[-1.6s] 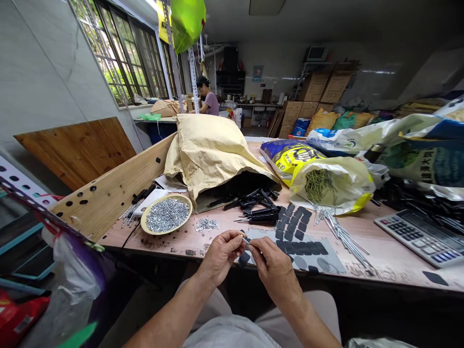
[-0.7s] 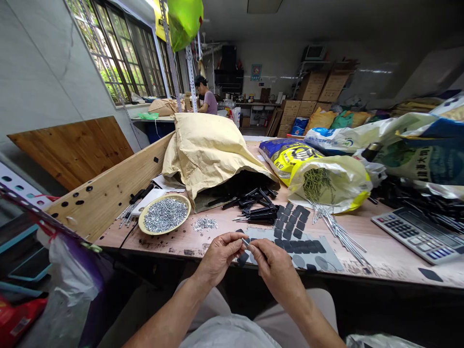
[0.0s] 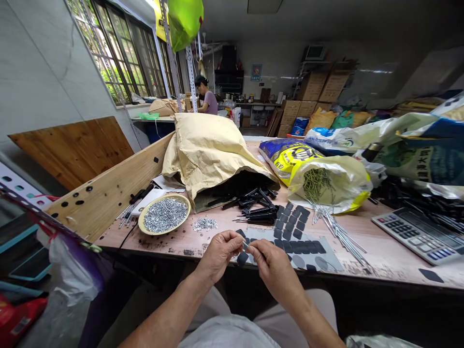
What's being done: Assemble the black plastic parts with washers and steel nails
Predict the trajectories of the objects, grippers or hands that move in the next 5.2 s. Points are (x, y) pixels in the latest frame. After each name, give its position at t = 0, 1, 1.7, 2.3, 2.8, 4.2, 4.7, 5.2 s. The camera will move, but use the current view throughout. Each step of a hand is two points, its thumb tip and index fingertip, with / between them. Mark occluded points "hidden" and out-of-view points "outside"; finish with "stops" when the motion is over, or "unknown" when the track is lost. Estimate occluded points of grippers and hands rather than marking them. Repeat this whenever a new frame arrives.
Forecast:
black plastic part with steel nail: (247, 246) (249, 244) (250, 244) (250, 243) (251, 244) (242, 264) (275, 281) hidden
left hand: (245, 239)/(243, 244) (248, 242)/(247, 239) (249, 240)/(249, 239) (247, 237)/(247, 238) (249, 241)/(250, 239) (222, 237)/(222, 230) (193, 236)/(197, 234) (201, 233)/(204, 235)
right hand: (251, 248)/(247, 255) (253, 246)/(250, 253) (252, 245)/(250, 252) (251, 245)/(248, 253) (252, 243)/(248, 255) (256, 263)/(253, 266) (279, 285)/(278, 285) (339, 307)/(338, 297)

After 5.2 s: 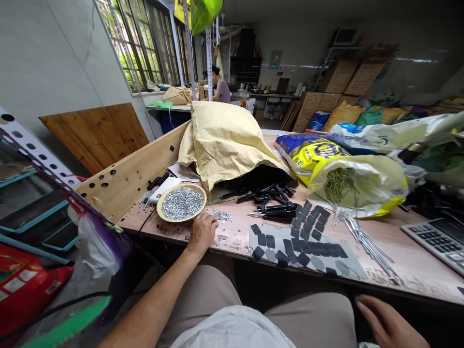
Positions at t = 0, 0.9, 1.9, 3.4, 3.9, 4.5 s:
black plastic part with steel nail: hidden (259, 217) (257, 245) (258, 239) stops
left hand: (216, 223)/(219, 225) (236, 219)/(233, 223) (253, 232)/(249, 237) (255, 231)/(251, 235) stops
right hand: (359, 312)/(358, 303) (261, 221)/(253, 219) (257, 244)/(256, 256) (258, 240)/(257, 251) (258, 241)/(255, 246) (259, 239)/(255, 247)

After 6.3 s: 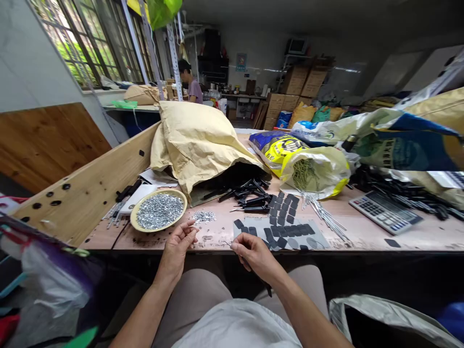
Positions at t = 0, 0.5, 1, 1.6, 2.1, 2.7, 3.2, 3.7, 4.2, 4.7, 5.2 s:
black plastic part with steel nail: hidden hidden hidden hidden hidden hidden (240, 202) (237, 208) (230, 228) (232, 231) (233, 234)
left hand: (198, 230)/(195, 221) (189, 231)/(194, 228) (195, 227)/(198, 227) (194, 227)/(200, 226) (194, 227)/(198, 230) (208, 227)/(206, 228) (213, 230)/(207, 234) (218, 223)/(215, 227) (226, 223)/(221, 226) (230, 224)/(227, 228) (233, 226)/(229, 231)
right hand: (227, 245)/(231, 252) (307, 280)/(309, 282) (323, 261)/(321, 261) (239, 209)/(239, 208) (242, 208)/(243, 210) (243, 206)/(242, 210) (241, 202)/(238, 205) (238, 210)/(233, 209) (235, 232)/(229, 231) (236, 234)/(231, 236) (236, 235)/(233, 239)

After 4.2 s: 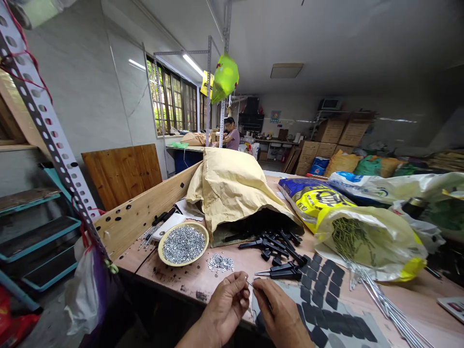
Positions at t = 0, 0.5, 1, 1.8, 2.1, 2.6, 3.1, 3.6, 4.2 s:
black plastic part with steel nail: (252, 285) (255, 290) (256, 295) (255, 298) (256, 298) (265, 308) (269, 314) (274, 319) hidden
left hand: (249, 277)/(243, 279) (253, 280)/(249, 284) (256, 284)/(251, 289) (257, 293)/(253, 285) (258, 285)/(253, 290) (259, 294)/(258, 290) (239, 278)/(234, 266) (217, 268)/(216, 260) (220, 272)/(222, 274)
right hand: (258, 292)/(251, 289) (259, 296)/(253, 297) (259, 298)/(255, 301) (257, 299)/(252, 309) (257, 302)/(253, 308) (266, 306)/(263, 314) (356, 328)/(354, 333) (269, 310)/(273, 322) outside

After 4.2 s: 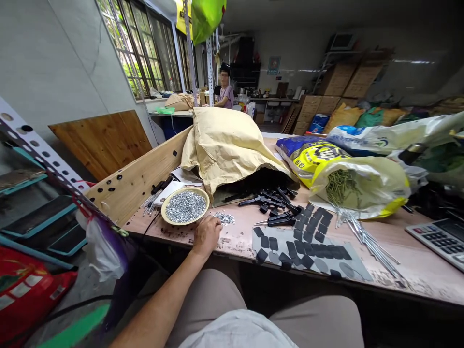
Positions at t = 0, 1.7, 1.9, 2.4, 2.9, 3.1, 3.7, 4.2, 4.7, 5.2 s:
black plastic part with steel nail: hidden (257, 249) (258, 249) (259, 250) (264, 250) (311, 248) (306, 261) (301, 273) hidden hidden
left hand: (220, 227)/(223, 228) (256, 236)/(251, 242) (257, 238)/(251, 243) (258, 242)/(258, 245) (263, 248)/(261, 241) (246, 234)/(244, 225) (231, 230)/(227, 220) (211, 227)/(215, 223) (217, 226)/(220, 228) (237, 228)/(233, 230)
right hand: (330, 301)/(323, 290) (257, 247)/(256, 256) unknown

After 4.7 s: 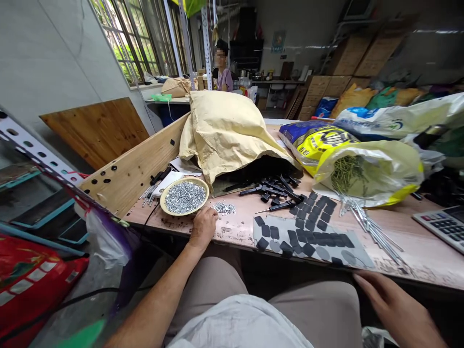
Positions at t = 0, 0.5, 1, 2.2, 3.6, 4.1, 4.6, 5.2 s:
black plastic part with steel nail: (279, 207) (273, 209) (265, 227) (266, 239) hidden hidden hidden hidden
left hand: (217, 216)/(219, 218) (236, 218)/(232, 220) (248, 212)/(245, 218) (262, 227)/(261, 232) (225, 216)/(230, 213) (255, 194)/(261, 190) (270, 189)/(277, 186) (275, 192)/(272, 190)

